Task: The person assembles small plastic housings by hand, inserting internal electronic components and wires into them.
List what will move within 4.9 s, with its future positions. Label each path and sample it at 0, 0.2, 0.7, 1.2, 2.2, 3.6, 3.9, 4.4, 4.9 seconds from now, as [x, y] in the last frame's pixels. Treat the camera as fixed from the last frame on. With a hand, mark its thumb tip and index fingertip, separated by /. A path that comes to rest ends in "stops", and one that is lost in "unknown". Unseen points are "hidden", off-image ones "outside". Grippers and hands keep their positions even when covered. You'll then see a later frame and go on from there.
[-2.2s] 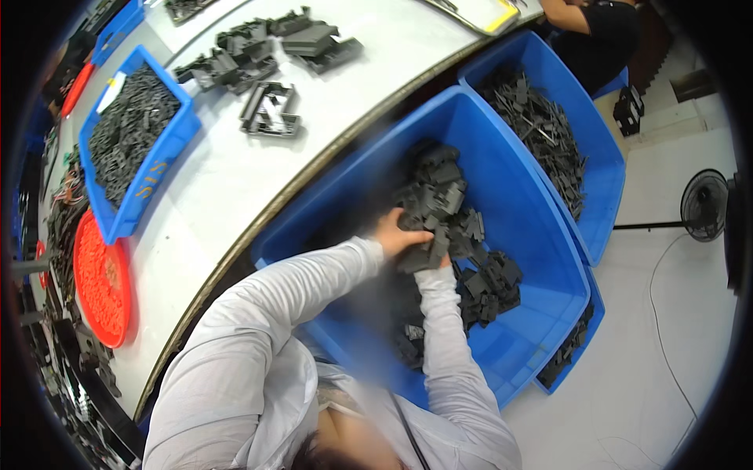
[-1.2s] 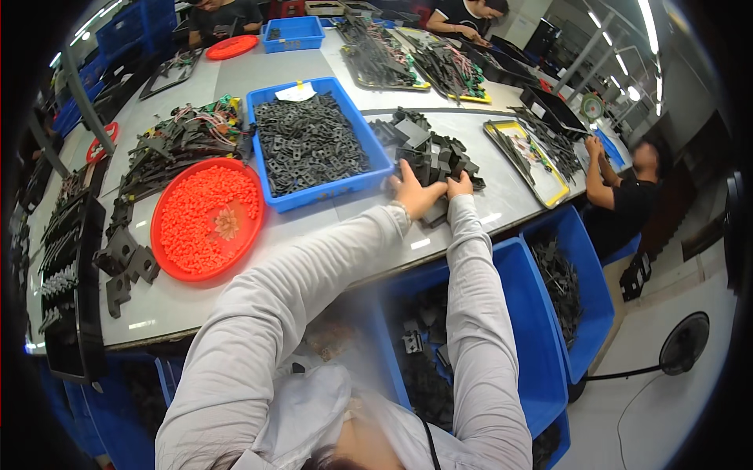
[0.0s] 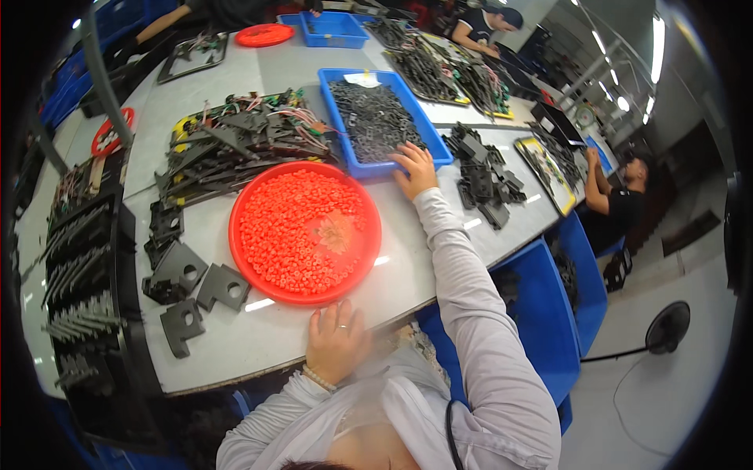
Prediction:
bunch of dark grey plastic housings: [485, 179] [485, 179] [475, 180] [447, 191] [467, 164] stops
left hand: [365, 334]/[357, 312] [365, 333]/[357, 309] [362, 341]/[355, 315] [352, 340]/[346, 315] [342, 311]/[341, 288] [321, 232]/[299, 199] [363, 269]/[370, 238] [340, 245]/[345, 214] [335, 256]/[330, 225]
right hand: [395, 172]/[392, 156] [450, 168]/[458, 148] [495, 178]/[492, 178] [483, 173]/[481, 179] [423, 148]/[413, 131] [366, 193]/[363, 184] [366, 194]/[363, 184] [370, 196]/[368, 188] [366, 122]/[390, 99]

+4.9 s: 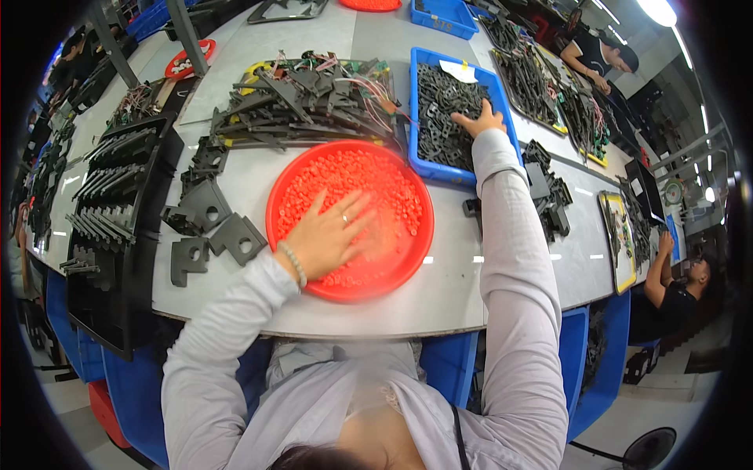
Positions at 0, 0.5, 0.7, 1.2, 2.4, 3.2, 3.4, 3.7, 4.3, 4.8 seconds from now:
handful of small black plastic clips: hidden [460, 119] [460, 118] [485, 104] [367, 192] stops
grey plastic housing with round hole: [238, 239] [238, 239] [238, 239] [238, 239] [236, 239] [232, 265] [241, 258] [255, 260] [270, 258] [266, 266]
long grey plastic piece with wires and circuit boards: hidden hidden hidden hidden hidden [312, 77] [312, 70] outside outside outside
left hand: [364, 247]/[372, 213] [351, 295]/[357, 271] [344, 296]/[351, 276] [338, 295]/[344, 280] [253, 267]/[238, 240] [219, 266]/[236, 257] [217, 245]/[235, 253] [223, 238]/[253, 249] [246, 242]/[275, 230] [249, 260]/[284, 219]
right hand: [453, 117]/[485, 101] [445, 129]/[466, 107] [449, 131]/[464, 109] [478, 110]/[490, 95] [371, 183]/[363, 165] [315, 89]/[320, 67] [320, 77]/[325, 67] [370, 5]/[378, 4] outside [537, 4]/outside

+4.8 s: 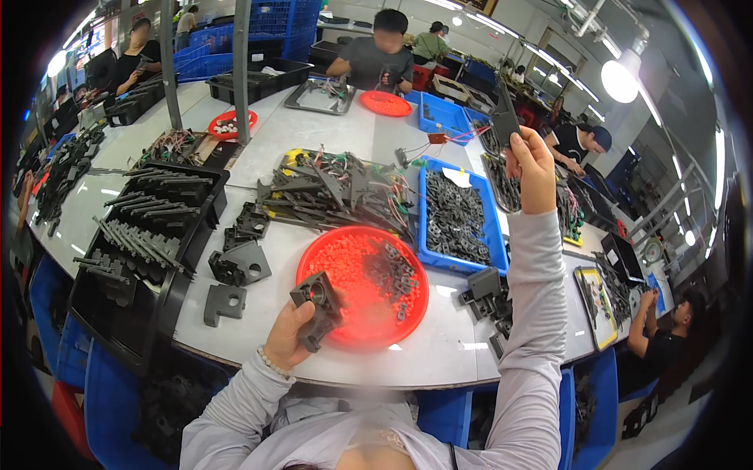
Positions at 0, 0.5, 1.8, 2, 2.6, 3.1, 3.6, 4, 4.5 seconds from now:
grey plastic housing with round hole: [316, 309] [345, 328] [363, 358] [329, 353] [316, 361] stops
long grey plastic piece with wires and circuit boards: [506, 122] [439, 315] [360, 348] [328, 327] [297, 330] [300, 330] stops
small black two-hole clip: hidden [399, 306] [399, 306] [399, 306] [399, 315] [379, 319] stops
small red button: hidden hidden hidden hidden hidden [405, 305] [391, 305] [384, 316] [384, 320]
left hand: [307, 301]/[328, 279] [354, 353]/[359, 300] [372, 384]/[374, 340] [348, 364]/[346, 328] [313, 357]/[321, 323] [318, 355]/[324, 321] [317, 353]/[328, 323] [320, 353]/[335, 342] [321, 352]/[335, 341]
right hand: [513, 134]/[506, 128] [452, 327]/[446, 314] [383, 358]/[379, 345] [411, 307]/[401, 300] [404, 312]/[407, 308] [407, 302]/[409, 302] [405, 305]/[403, 303] [393, 318]/[388, 310] [406, 318]/[401, 311]

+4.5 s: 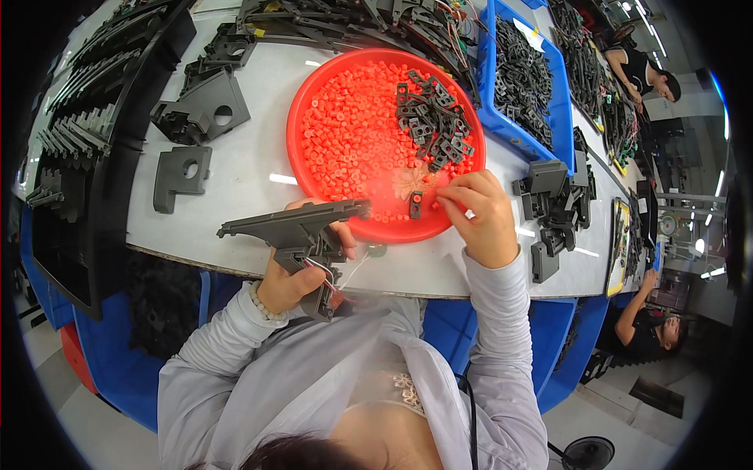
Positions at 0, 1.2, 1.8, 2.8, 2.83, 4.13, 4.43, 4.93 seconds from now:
grey plastic housing with round hole: [318, 266] [314, 268] [314, 267] [317, 245] [317, 243] [352, 250] stops
long grey plastic piece with wires and circuit boards: [294, 223] [296, 224] [297, 224] [316, 248] [316, 247] [341, 274] [344, 269] [295, 207]
small black two-hole clip: [415, 204] [415, 204] [416, 205] [412, 227] [410, 230] [384, 262] [387, 265] [396, 272]
small red button: [416, 200] [416, 200] [419, 199] [412, 224] [410, 227] hidden hidden [380, 266]
small red button: [437, 204] [415, 209] [416, 210] hidden hidden hidden hidden [389, 268]
left hand: [319, 273]/[342, 231] [326, 274]/[327, 207] [320, 274]/[330, 207] [349, 307]/[340, 200] [349, 307]/[339, 194] [373, 319]/[376, 207] [367, 319]/[370, 205] [331, 274]/[363, 178]
right hand: [448, 204]/[444, 193] [437, 208]/[437, 199] [433, 207]/[437, 200] [423, 220]/[415, 203] [422, 228]/[413, 210] [385, 288]/[383, 271] [376, 284]/[377, 268] [379, 300]/[411, 235]

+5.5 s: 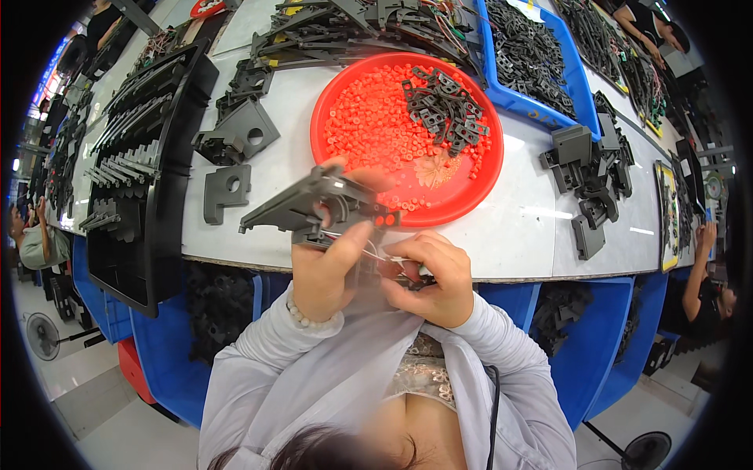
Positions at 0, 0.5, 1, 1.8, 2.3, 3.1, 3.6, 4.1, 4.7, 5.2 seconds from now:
long grey plastic piece with wires and circuit boards: [294, 206] [288, 200] [286, 202] [297, 206] [326, 245] [338, 246] [320, 236] [318, 233] stops
left hand: [364, 231]/[341, 158] [353, 218]/[332, 156] [351, 221]/[336, 153] [358, 223]/[351, 158] [376, 228]/[357, 162] [382, 239]/[367, 167] [367, 234]/[358, 162] [362, 231]/[355, 164] stops
right hand: [379, 284]/[390, 253] [391, 265]/[398, 245] [396, 270]/[398, 242] [410, 266]/[422, 237] [406, 244]/[410, 220] [405, 243]/[412, 226] [400, 244]/[405, 221] [395, 240]/[397, 216] stops

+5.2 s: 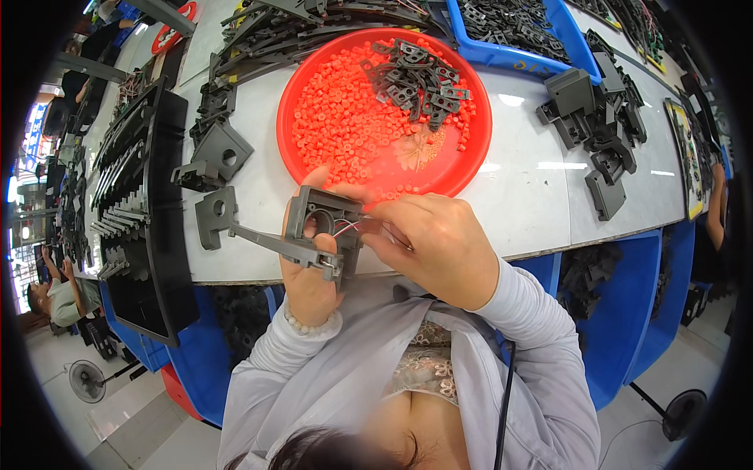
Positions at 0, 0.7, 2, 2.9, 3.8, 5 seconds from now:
grey plastic housing with round hole: [325, 224] [321, 228] [329, 219] [341, 234] [327, 202] [320, 198]
long grey plastic piece with wires and circuit boards: [288, 247] [286, 263] [288, 227] [307, 220] [288, 212] [280, 209]
left hand: [322, 240]/[323, 169] [319, 249]/[316, 173] [315, 230]/[328, 164] [318, 259]/[361, 187] [332, 204]/[339, 173] [315, 198]/[331, 170]
right hand: [375, 239]/[376, 219] [381, 242]/[384, 217] [398, 313]/[380, 290] [355, 228]/[353, 217] [358, 248]/[361, 239] [359, 249]/[344, 231]

